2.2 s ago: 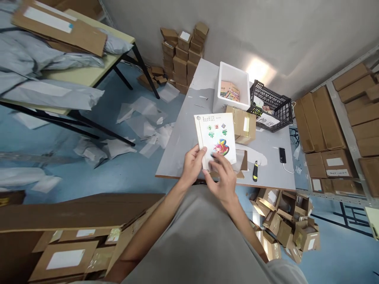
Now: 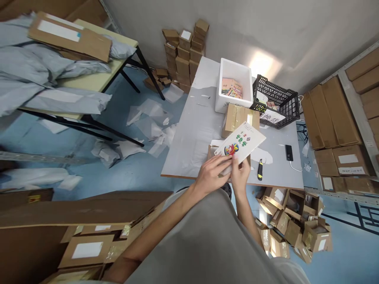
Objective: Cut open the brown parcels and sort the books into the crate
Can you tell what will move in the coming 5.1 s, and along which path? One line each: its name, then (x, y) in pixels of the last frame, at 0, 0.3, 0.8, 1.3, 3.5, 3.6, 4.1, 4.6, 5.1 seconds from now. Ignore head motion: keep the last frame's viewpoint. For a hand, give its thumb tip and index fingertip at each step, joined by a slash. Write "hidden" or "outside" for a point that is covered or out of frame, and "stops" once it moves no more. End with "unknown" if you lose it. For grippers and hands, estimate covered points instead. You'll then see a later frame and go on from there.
children's math book: (240, 145) (237, 148) (229, 144) (233, 146) (203, 145) (207, 146) (218, 157) (213, 163) (212, 148)
left hand: (233, 170)/(234, 163) (218, 156)/(217, 149) (217, 158)/(222, 152) (200, 146)/(200, 154) (204, 149)/(205, 148) (203, 149)/(203, 147) (193, 158)/(191, 156) (191, 160)/(191, 155) (191, 152)/(189, 154)
right hand: (234, 154)/(232, 151) (243, 154)/(239, 149) (227, 155)/(229, 146) (242, 153)/(235, 150) (209, 165)/(204, 154) (218, 160)/(214, 151) (228, 158)/(231, 154) (228, 159)/(225, 157) (227, 155)/(222, 161)

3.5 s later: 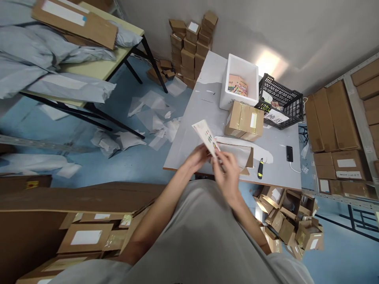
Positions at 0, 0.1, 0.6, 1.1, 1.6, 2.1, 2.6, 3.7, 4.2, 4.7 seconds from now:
children's math book: (207, 140) (211, 142) (221, 154) (215, 159) (215, 144) (224, 152) (221, 165) (264, 101) stops
opened cardboard box with white wrapping: (235, 159) (235, 159) (235, 159) (235, 159) (235, 159) (235, 159) (235, 159) (235, 159) (264, 151) (266, 152)
left hand: (211, 144)/(211, 143) (210, 145)/(209, 142) (202, 152)/(198, 150) (199, 154)/(198, 150) (199, 147)/(196, 149) (240, 164)/(246, 163) (234, 161)/(234, 148) (288, 109)/(282, 103) (234, 149)/(222, 144) (226, 168)/(224, 145)
right hand: (216, 160)/(212, 149) (225, 156)/(222, 147) (234, 155)/(237, 151) (234, 156)/(231, 154) (234, 151)/(228, 157) unknown

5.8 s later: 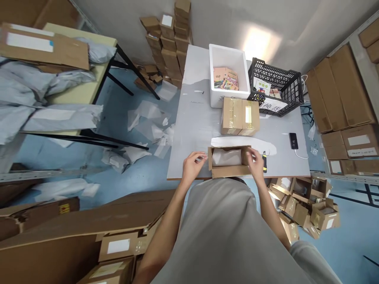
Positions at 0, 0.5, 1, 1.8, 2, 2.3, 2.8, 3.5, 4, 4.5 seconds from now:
opened cardboard box with white wrapping: (230, 161) (226, 160) (222, 158) (262, 164) (270, 170) (279, 177) (315, 211) (301, 187) stops
left hand: (206, 158)/(207, 158) (206, 161)/(206, 160) (220, 164)/(215, 163) (273, 191)/(269, 187) (287, 200)/(283, 196) (307, 208)/(301, 204) (352, 233)/(343, 228) (344, 230)/(332, 224) (301, 209)/(292, 204) (260, 176)/(254, 173)
right hand: (248, 153)/(247, 148) (249, 157)/(246, 158) (257, 159)/(253, 159) (320, 209)/(309, 201) (332, 225)/(320, 216) (344, 235)/(331, 227) (374, 262)/(363, 253) (355, 231)/(346, 224) (316, 201)/(307, 194) (279, 171)/(272, 165)

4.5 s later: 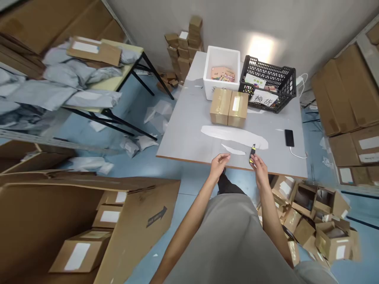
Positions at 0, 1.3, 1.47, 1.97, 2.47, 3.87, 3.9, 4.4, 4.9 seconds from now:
taped brown parcel: (220, 106) (210, 113) (208, 125) (214, 146) (212, 146) (210, 145) (209, 147) stops
left hand: (230, 156)/(228, 156) (211, 123)/(196, 107) (202, 140)/(195, 118) (198, 154)/(205, 137) (197, 157)/(197, 151) (188, 143)/(190, 140) (188, 143)/(190, 140) (188, 148)/(190, 145) (191, 154)/(193, 148)
right hand: (254, 157)/(252, 154) (229, 124)/(234, 117) (224, 134)/(231, 125) (221, 159)/(224, 152) unknown

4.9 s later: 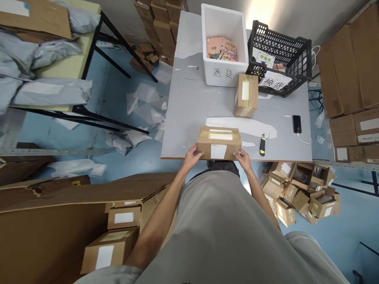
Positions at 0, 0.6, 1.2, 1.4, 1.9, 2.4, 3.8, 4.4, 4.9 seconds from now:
taped brown parcel: (219, 143) (218, 146) (219, 141) (218, 141) (223, 144) (231, 144) (241, 141) (224, 139) (219, 139)
left hand: (203, 152)/(203, 144) (197, 149)/(200, 148) (201, 143)/(199, 138) (201, 141)/(199, 139) (197, 141)/(200, 146) (216, 143)/(214, 144) (224, 135)/(223, 138) (205, 137)/(204, 135) (201, 142)/(200, 137)
right hand: (234, 151)/(233, 147) (237, 151)/(234, 151) (238, 144)/(237, 143) (236, 142)/(235, 143) (241, 144)/(239, 144) (238, 144)/(241, 138) (263, 140)/(263, 137) (243, 142)/(240, 139) (238, 141)/(235, 140)

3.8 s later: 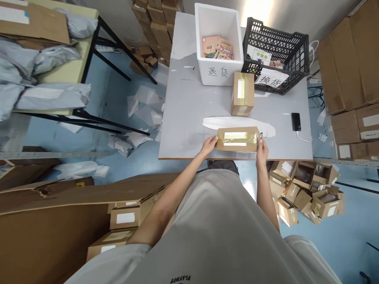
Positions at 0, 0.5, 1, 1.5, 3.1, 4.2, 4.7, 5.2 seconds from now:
taped brown parcel: (238, 140) (220, 139) (215, 139) hidden (226, 139) (221, 143) (221, 134) (221, 138)
left hand: (220, 135)/(220, 138) (201, 137)/(200, 135) (197, 142)/(195, 137) (215, 143)/(212, 136) (211, 146)/(211, 141) (200, 133)/(206, 139) (202, 134)/(205, 138) (202, 125)/(206, 132)
right hand: (260, 139)/(260, 136) (239, 141)/(237, 138) (234, 140)/(232, 139) unknown

